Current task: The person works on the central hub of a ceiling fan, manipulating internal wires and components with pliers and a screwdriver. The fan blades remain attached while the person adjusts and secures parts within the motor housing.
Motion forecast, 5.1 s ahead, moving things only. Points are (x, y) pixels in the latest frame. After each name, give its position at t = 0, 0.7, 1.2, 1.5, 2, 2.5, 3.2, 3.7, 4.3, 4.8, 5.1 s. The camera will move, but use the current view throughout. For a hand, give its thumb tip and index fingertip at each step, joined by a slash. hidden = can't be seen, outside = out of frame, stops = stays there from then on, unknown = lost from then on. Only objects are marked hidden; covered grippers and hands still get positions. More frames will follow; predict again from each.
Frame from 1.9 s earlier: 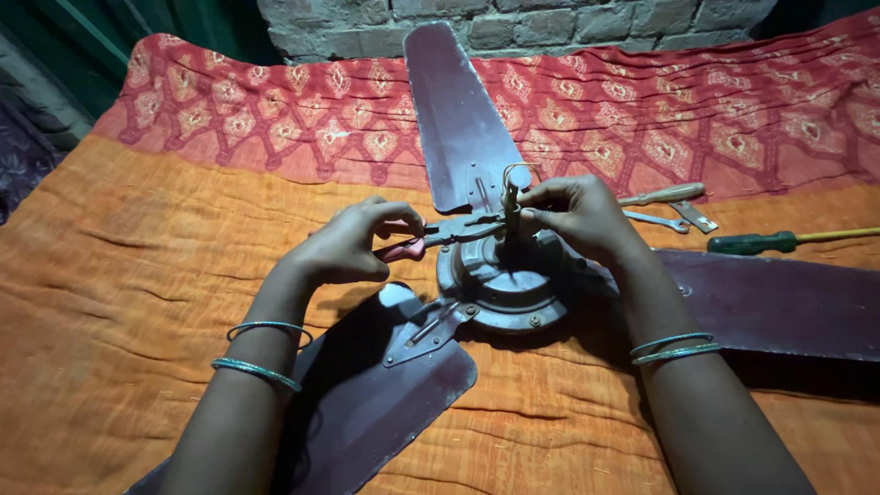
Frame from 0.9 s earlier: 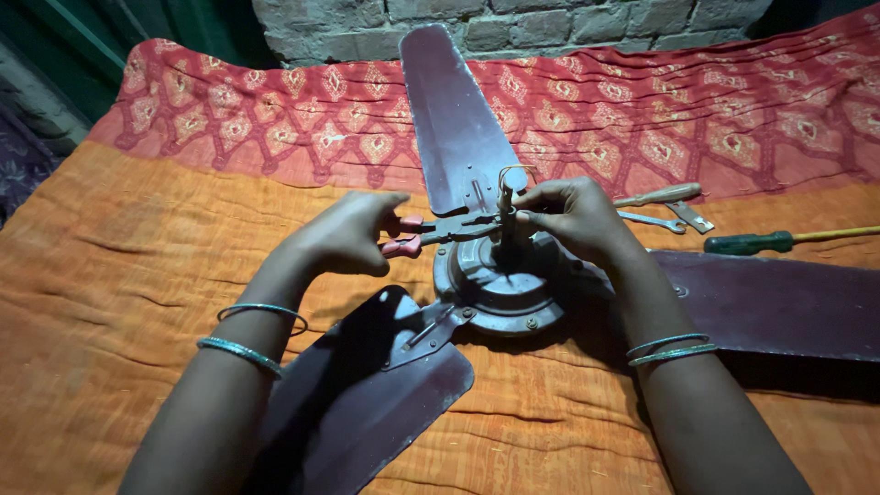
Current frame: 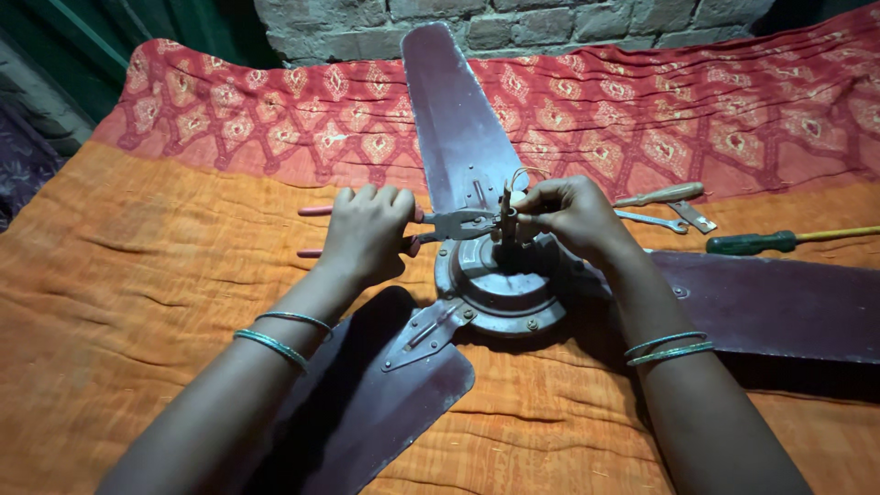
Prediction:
pink-handled pliers: (406, 231) (409, 230) (396, 234) (400, 239) (408, 243) (414, 254) (409, 255) (410, 252) (407, 242) (407, 234) (403, 231)
left hand: (414, 245)/(408, 218) (409, 213)/(400, 210) (402, 247)/(396, 219) (407, 254)/(398, 227) (407, 267)/(405, 230) (410, 280)/(417, 243) (395, 296)/(392, 282) (400, 283)/(399, 265) (391, 267)/(401, 226) (403, 256)/(408, 210) (405, 247)/(385, 235)

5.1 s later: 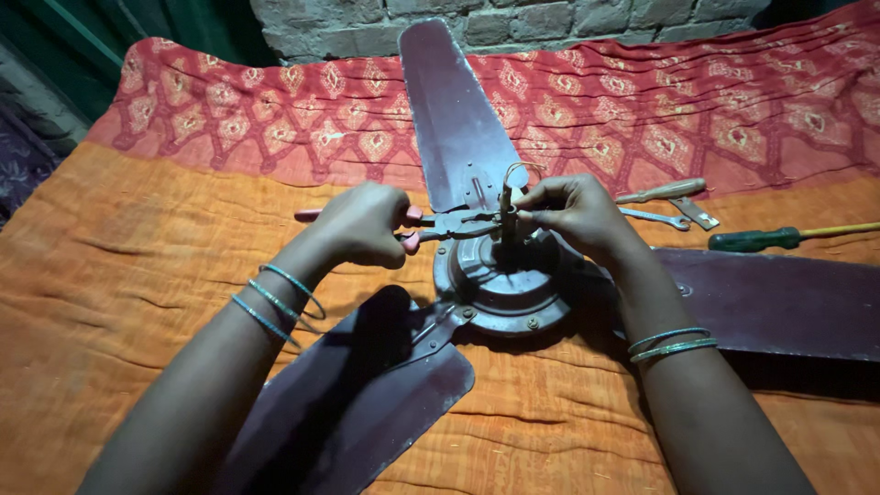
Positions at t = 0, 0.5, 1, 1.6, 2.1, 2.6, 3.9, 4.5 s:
pink-handled pliers: (404, 230) (404, 220) (407, 235) (347, 278) (319, 294) stops
small silver wrench: (653, 216) (653, 216) (653, 216) (631, 215) (648, 167) (551, 267) (535, 245) (509, 254)
left hand: (406, 245)/(387, 234) (411, 234)/(393, 224) (410, 239)/(403, 225) (358, 283)/(348, 282) (470, 252)/(456, 231) (492, 270)/(489, 278) (482, 226)/(495, 204) (497, 249)/(505, 222)
right hand: (525, 218)/(517, 205) (525, 218)/(518, 206) (522, 217)/(517, 206) (643, 233)/(646, 218) (645, 181)/(652, 182) (551, 276)/(563, 272) (540, 251)/(537, 236) (520, 262)/(515, 246)

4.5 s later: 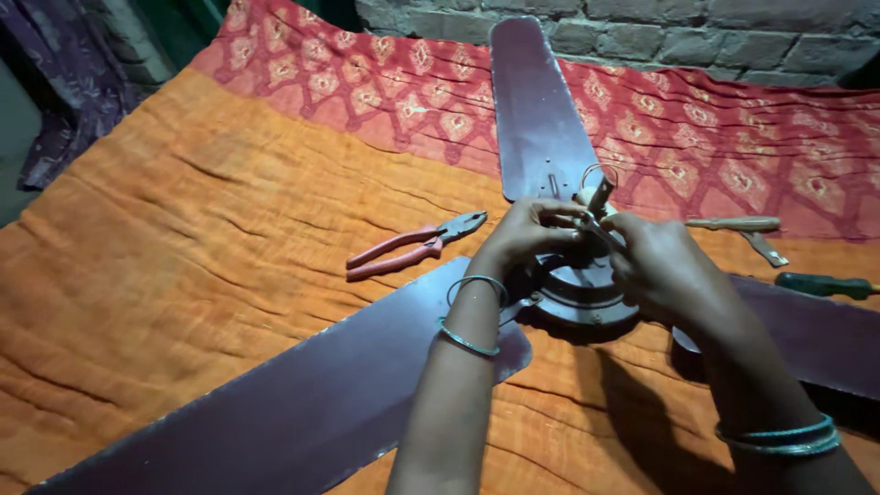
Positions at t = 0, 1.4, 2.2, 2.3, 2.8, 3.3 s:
small silver wrench: (609, 241) (591, 236) (560, 254) (557, 255) (563, 254) hidden
left hand: (576, 238)/(588, 214) (573, 235)/(587, 221) (554, 216)/(564, 212) (548, 213)/(555, 216) (546, 210)/(554, 187) (569, 281)/(580, 256)
right hand: (611, 252)/(606, 236) (586, 253)/(586, 257) (565, 245)/(537, 247) (572, 238)/(538, 241) (571, 239)/(532, 247) (575, 275)/(570, 276)

